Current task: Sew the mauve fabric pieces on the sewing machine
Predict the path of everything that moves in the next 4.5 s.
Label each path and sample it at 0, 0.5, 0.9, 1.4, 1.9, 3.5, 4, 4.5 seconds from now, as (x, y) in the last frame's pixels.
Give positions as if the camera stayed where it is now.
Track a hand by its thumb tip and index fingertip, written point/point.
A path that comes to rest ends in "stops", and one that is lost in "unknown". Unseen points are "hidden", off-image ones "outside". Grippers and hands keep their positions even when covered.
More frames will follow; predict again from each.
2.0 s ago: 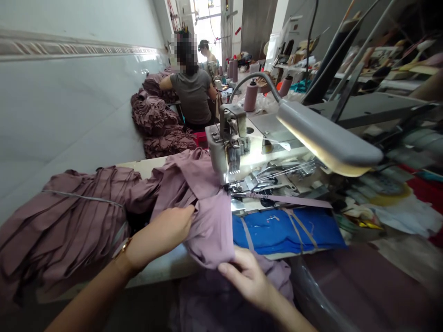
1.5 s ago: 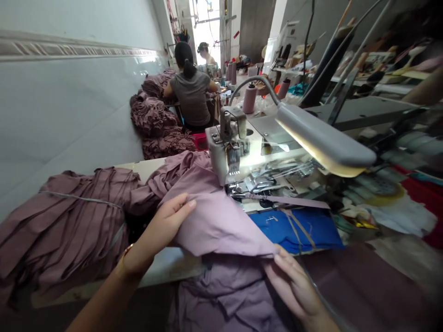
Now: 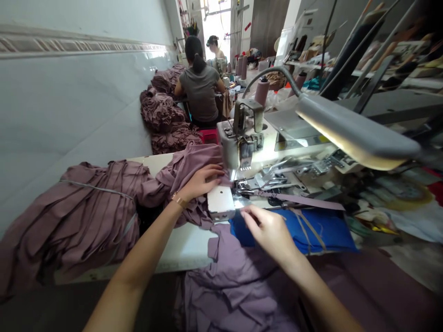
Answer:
mauve fabric piece: (239, 281) (227, 278) hidden (233, 278) (238, 264) (241, 275) (249, 260) (247, 245)
left hand: (222, 178)/(226, 176) (222, 235)/(229, 227) (225, 230)/(241, 232) (232, 203)/(239, 201) (232, 208)/(244, 201) (227, 295)/(227, 280) (232, 249)/(226, 268) (222, 203)/(214, 215)
right hand: (243, 215)/(237, 214) (231, 233)/(228, 234) (246, 269)/(241, 259) (244, 244)/(245, 248) (265, 262)/(262, 265) unknown

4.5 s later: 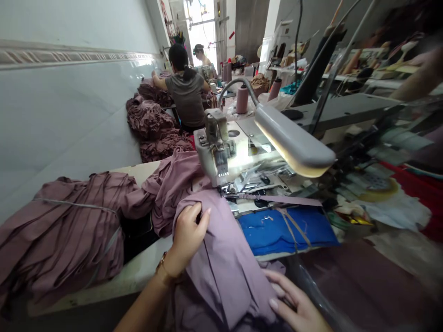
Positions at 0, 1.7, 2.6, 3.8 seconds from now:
mauve fabric piece: (220, 254) (201, 195) (189, 205) (202, 231)
left hand: (207, 210)/(199, 223) (203, 184)/(210, 174) (210, 215)/(203, 219) (210, 207)/(215, 198)
right hand: (269, 297)/(256, 277) (228, 219)/(225, 214) (212, 235)/(210, 230) (231, 221)/(229, 212)

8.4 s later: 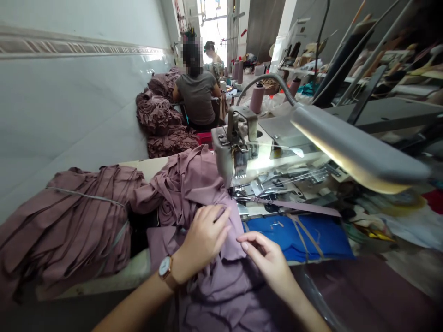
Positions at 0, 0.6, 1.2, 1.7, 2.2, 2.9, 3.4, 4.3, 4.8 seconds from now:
mauve fabric piece: (204, 203) (197, 196) (195, 195) (177, 171) (189, 173) stops
mauve fabric piece: hidden hidden (234, 296) (222, 299) (224, 298) (223, 278) (221, 270) (230, 257) (220, 274)
left hand: (230, 232)/(236, 215) (228, 202)/(229, 189) (217, 197)/(216, 182) (153, 174)/(153, 162) (211, 246)/(213, 251) (233, 228)/(244, 213) (226, 221)/(240, 209) (238, 256)/(235, 269) (212, 296)/(208, 269)
right hand: (243, 242)/(239, 242) (245, 221)/(235, 214) (251, 232)/(242, 224) (219, 246)/(220, 250) (234, 249)/(232, 247) (240, 235)/(240, 236) (239, 229)/(240, 206) (256, 262)/(260, 270) outside

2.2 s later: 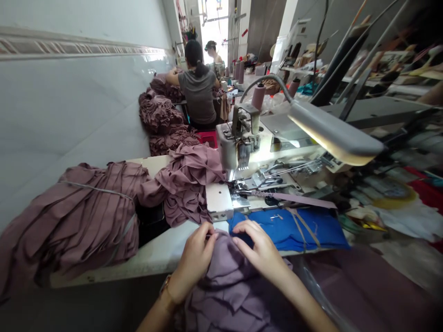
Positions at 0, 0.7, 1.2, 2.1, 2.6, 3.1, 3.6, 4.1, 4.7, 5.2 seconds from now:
mauve fabric piece: (227, 277) (226, 259) (224, 252) (232, 242) (224, 256) (229, 248) (227, 231) (216, 196) (210, 188) (220, 205)
left hand: (214, 234)/(215, 238) (234, 217)/(245, 204) (228, 210)/(241, 199) (240, 240)/(236, 253) (216, 274)/(212, 253) (217, 220)/(216, 224) (217, 182)/(219, 178) unknown
right hand: (235, 236)/(233, 234) (241, 223)/(240, 225) (240, 218)/(241, 197) (255, 247)/(259, 255) (279, 312)/(271, 308) (274, 300)/(270, 296) (263, 258)/(256, 248) (248, 225)/(242, 226) (237, 224)/(231, 228) (260, 246)/(252, 247)

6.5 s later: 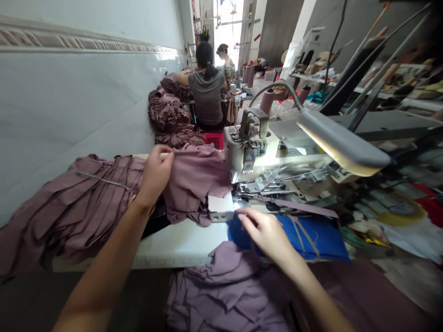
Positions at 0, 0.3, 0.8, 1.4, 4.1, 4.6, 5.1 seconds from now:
mauve fabric piece: (196, 175) (192, 216) (229, 235) (222, 232) (225, 254) (223, 231) (217, 207)
left hand: (178, 155)/(178, 151) (156, 210)/(160, 198) (234, 215)/(246, 207) (226, 206)/(238, 200) (211, 236)/(204, 255) (215, 196)/(203, 210) (216, 156)/(210, 161)
right hand: (241, 216)/(235, 212) (217, 222)/(214, 223) (251, 234)/(249, 232) (241, 217)/(238, 199) unknown

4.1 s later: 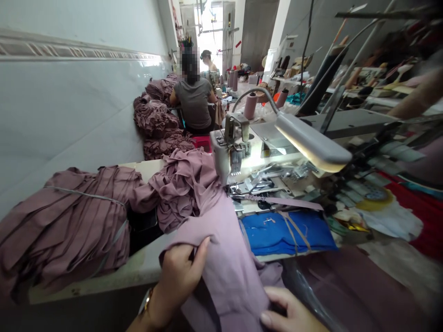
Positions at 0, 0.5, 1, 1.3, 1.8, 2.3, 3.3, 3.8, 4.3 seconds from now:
mauve fabric piece: (221, 258) (218, 235) (210, 211) (207, 197) (209, 203) (202, 198) (211, 207) (196, 190) (193, 184)
left hand: (206, 241)/(200, 263) (208, 200)/(196, 216) (206, 161)/(200, 166) (216, 145)/(211, 148) (198, 211)/(196, 215) (212, 166)/(207, 169) (198, 185)/(200, 189) (224, 219)/(236, 208) (224, 207)/(228, 198)

